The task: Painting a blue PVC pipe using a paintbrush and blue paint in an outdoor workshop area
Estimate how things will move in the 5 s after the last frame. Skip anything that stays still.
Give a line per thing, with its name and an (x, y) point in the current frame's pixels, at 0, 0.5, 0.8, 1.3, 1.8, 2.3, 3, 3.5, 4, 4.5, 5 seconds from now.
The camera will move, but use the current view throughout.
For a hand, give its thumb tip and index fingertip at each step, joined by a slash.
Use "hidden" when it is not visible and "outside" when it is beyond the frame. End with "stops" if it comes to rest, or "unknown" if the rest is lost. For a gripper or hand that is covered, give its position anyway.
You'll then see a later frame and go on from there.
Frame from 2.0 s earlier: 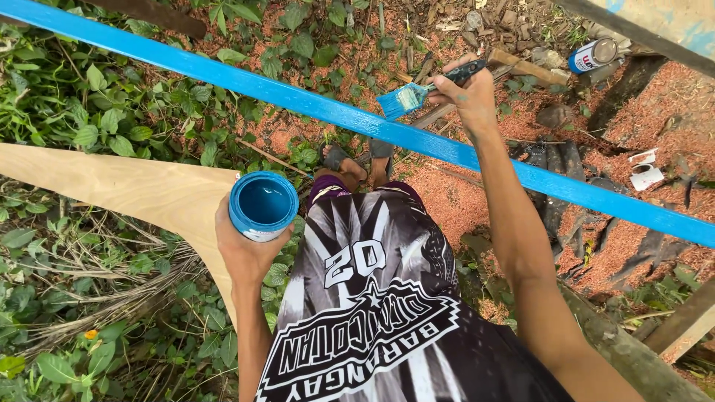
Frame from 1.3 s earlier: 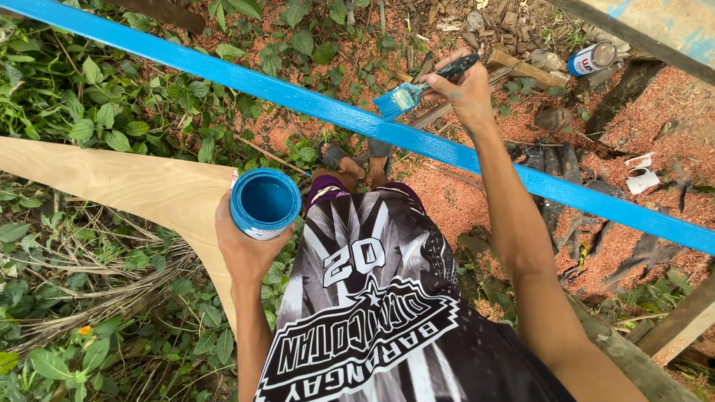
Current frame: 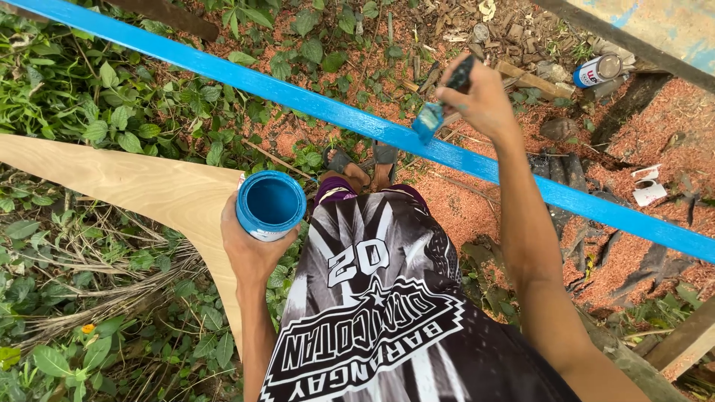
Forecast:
open can of blue paint: (270, 205) (270, 210) (267, 211) (260, 217) (254, 225) (243, 221) (177, 158) (56, 94) (24, 82) (42, 84) outside
black-handled paintbrush: (442, 102) (411, 104) (478, 136) (416, 127) (352, 113) (334, 124) (191, 109) (42, 64) (138, 60) (159, 51) outside
left hand: (295, 227)/(235, 194) (296, 228)/(236, 199) (293, 228)/(231, 203) (288, 231)/(226, 212) (283, 237)/(217, 225) (277, 234)/(211, 221) (210, 176)/(133, 145) (107, 135)/(3, 55) (63, 118)/outside (81, 120)/outside outside
right hand: (439, 93)/(445, 86) (403, 101)/(409, 101) (467, 146)/(477, 135) (426, 133)/(410, 141) (358, 118)/(358, 130) (351, 130)/(345, 149) (179, 102)/(206, 80) (34, 57)/(43, 52) (149, 51)/(157, 37) (178, 36)/(177, 62) outside

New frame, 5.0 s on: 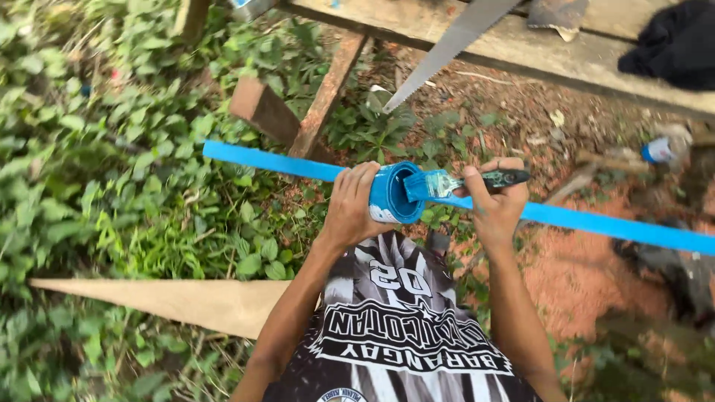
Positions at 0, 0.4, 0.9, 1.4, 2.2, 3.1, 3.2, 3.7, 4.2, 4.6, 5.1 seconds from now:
open can of blue paint: (393, 193) (375, 185) (364, 166) (351, 157) (350, 158) (339, 154) (338, 155) (353, 157) stops
black-handled paintbrush: (461, 183) (448, 197) (470, 216) (419, 213) (388, 202) (475, 218) (517, 231) (452, 213) (437, 212) (578, 237) (402, 207)
left hand: (395, 219)/(381, 164) (368, 211)/(365, 153) (364, 199)/(351, 134) (354, 190)/(339, 124) (353, 191)/(338, 124) (344, 187)/(326, 120) (345, 189)/(327, 121) (356, 191)/(340, 124) (357, 193)/(342, 128) (353, 191)/(341, 125) (357, 187)/(342, 122)
right hand: (470, 168)/(483, 170) (462, 186)/(472, 194) (488, 216)/(489, 223) (410, 211)/(409, 213) (381, 206)/(382, 207) (465, 219)/(469, 220) (510, 230)/(510, 230) (443, 218)/(446, 217) (429, 216)/(430, 216) (569, 233)/(573, 237) (391, 210)/(393, 213)

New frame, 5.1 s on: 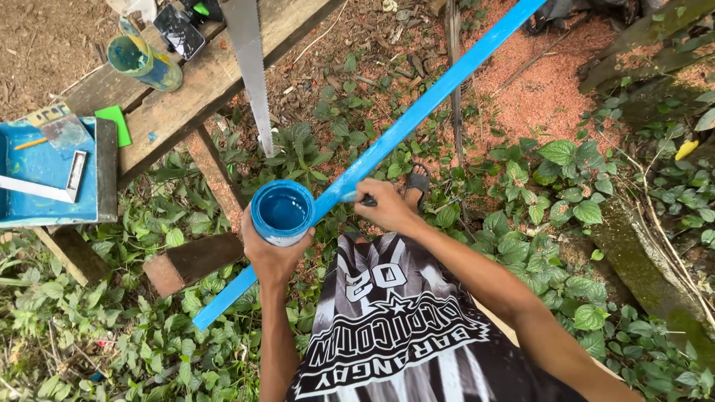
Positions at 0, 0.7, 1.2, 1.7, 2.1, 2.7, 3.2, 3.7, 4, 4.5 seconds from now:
open can of blue paint: (281, 213) (258, 238) (250, 254) (248, 277) (234, 321) (244, 296) (242, 286) (262, 245) (262, 247) (274, 235)
black-handled paintbrush: (357, 198) (360, 184) (372, 163) (376, 160) (284, 246) (379, 158) (458, 77) (309, 236) (415, 127) (413, 120)
left hand: (311, 227)/(247, 203) (287, 249)/(220, 233) (283, 268)/(216, 255) (279, 286)/(212, 282) (269, 322)/(198, 335) (277, 303)/(212, 301) (279, 294)/(209, 288) (296, 255)/(226, 235) (294, 259)/(230, 243) (304, 251)/(239, 227)
right hand: (354, 208)/(357, 208) (360, 190)/(360, 185) (372, 155)/(373, 152) (373, 157)/(379, 163) (283, 246)/(292, 244) (382, 156)/(377, 155) (453, 82)/(456, 79) (312, 242)/(305, 244) (422, 131)/(413, 135) (420, 132)/(414, 141)

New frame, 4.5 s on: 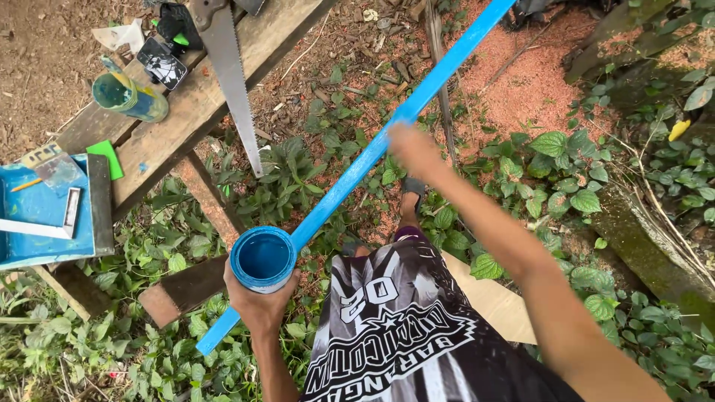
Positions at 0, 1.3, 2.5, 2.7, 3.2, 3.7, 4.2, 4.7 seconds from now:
open can of blue paint: (264, 259) (317, 226) (303, 227) (286, 229) (310, 219) (299, 227) stops
black-handled paintbrush: (394, 132) (368, 206) (402, 197) (395, 196) (388, 207) (436, 160) (389, 192) (367, 226)
left hand: (295, 272)/(229, 254) (334, 248)/(287, 207) (328, 253)/(276, 211) (313, 253)/(255, 216) (338, 245)/(286, 201) (328, 251)/(273, 210) stops
right hand: (403, 144)/(397, 152) (379, 180)/(386, 189) (413, 197)/(415, 202) (403, 190)/(402, 195) (391, 205)/(389, 211) (442, 162)/(436, 164) (396, 186)/(392, 188) (370, 228)/(368, 229)

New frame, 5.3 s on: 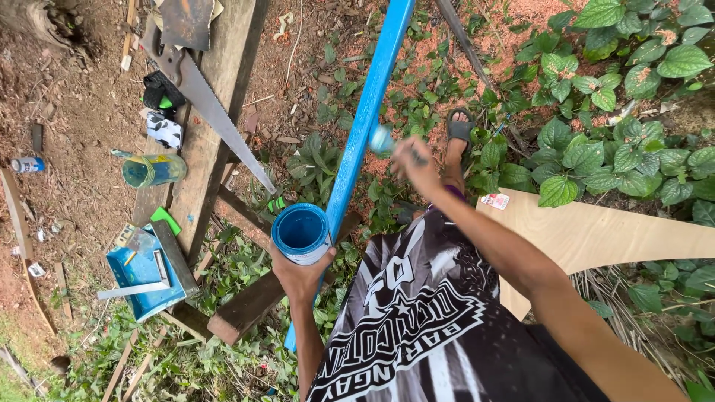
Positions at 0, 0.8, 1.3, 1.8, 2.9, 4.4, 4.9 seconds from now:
open can of blue paint: (302, 233) (306, 225) (303, 206) (296, 196) (348, 149) (338, 145) (347, 148)
black-handled paintbrush: (397, 148) (400, 129) (412, 75) (419, 73) (366, 119) (438, 76) (422, 88)
left hand: (334, 247)/(274, 230) (340, 239)/(280, 216) (332, 222)/(273, 200) (332, 210)/(266, 188) (354, 174)/(317, 127) (358, 171)/(306, 129) (369, 174)/(315, 131)
right hand: (399, 145)/(400, 153) (400, 134)/(400, 136) (414, 67)/(412, 71) (421, 75)/(413, 74) (359, 108)/(371, 119) (450, 62)/(443, 70) (427, 78)/(418, 87)

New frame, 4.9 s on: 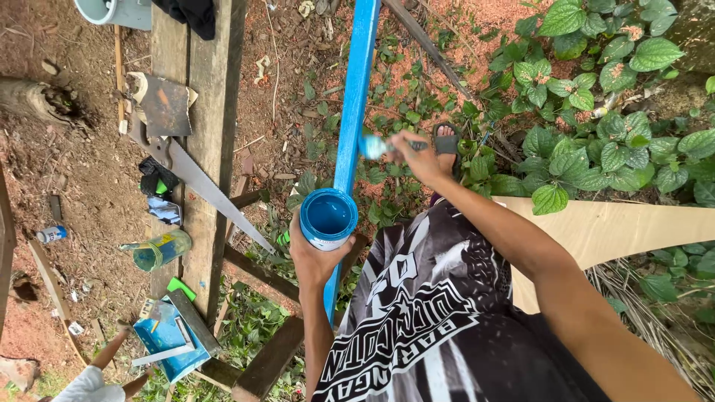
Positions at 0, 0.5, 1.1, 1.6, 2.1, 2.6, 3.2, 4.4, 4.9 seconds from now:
open can of blue paint: (328, 219) (321, 220) (315, 217) (319, 209) (317, 204) (328, 169) (340, 131) (321, 147) (352, 93)
black-handled paintbrush: (391, 146) (402, 84) (411, 67) (382, 173) (411, 15) (415, 42) (363, 75) (338, 104) (408, 52)
left hand: (352, 240)/(296, 208) (345, 239)/(289, 209) (338, 234)/(283, 209) (342, 228)/(287, 200) (342, 223)/(285, 197) (350, 189)/(294, 161) (363, 154)/(306, 120) (339, 174)/(285, 128) (379, 120)/(318, 82)
right hand: (394, 137)/(387, 145) (412, 77)/(400, 77) (417, 68)/(409, 65) (388, 169)/(378, 171) (421, 10)/(410, 11) (420, 16)/(410, 30) (357, 38)/(360, 65) (330, 101)/(345, 101) (421, 0)/(424, 32)

